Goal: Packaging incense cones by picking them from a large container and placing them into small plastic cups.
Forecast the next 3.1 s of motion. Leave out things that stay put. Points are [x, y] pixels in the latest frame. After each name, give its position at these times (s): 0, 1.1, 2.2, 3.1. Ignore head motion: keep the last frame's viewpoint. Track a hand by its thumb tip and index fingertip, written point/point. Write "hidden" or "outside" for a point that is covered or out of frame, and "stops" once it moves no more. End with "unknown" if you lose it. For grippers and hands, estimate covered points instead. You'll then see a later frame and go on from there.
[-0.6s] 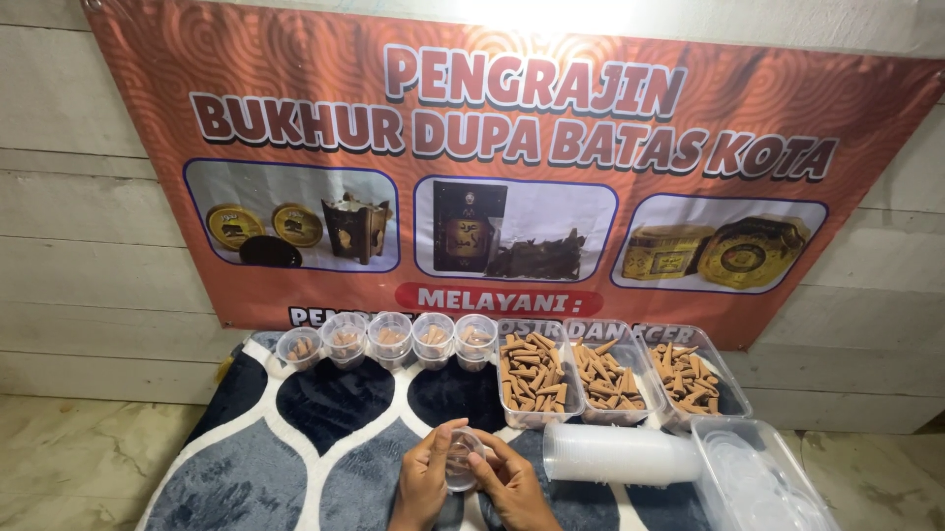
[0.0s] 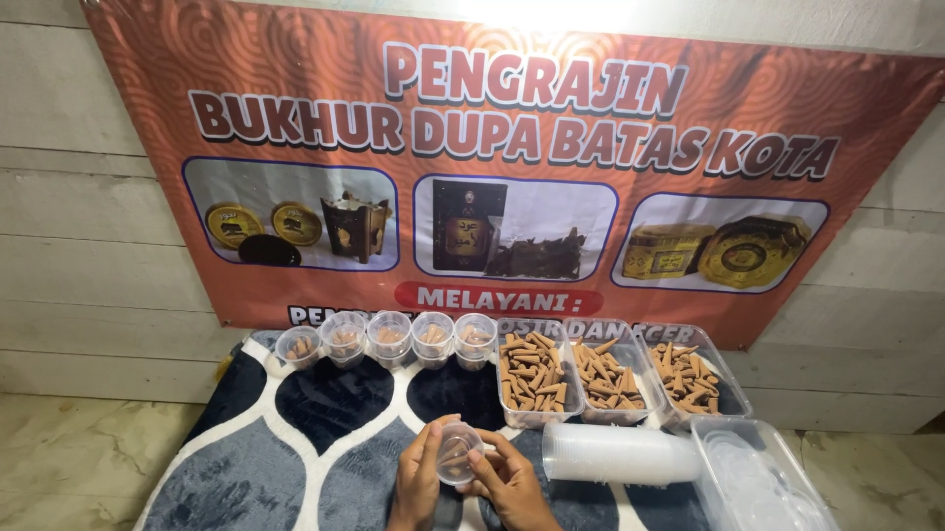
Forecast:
left hand: [435, 426]/[461, 421] [442, 430]/[470, 433] [448, 429]/[469, 435] [477, 463]/[455, 424]
right hand: [470, 455]/[462, 436] [460, 471]/[476, 440] [458, 471]/[473, 443] [475, 458]/[493, 483]

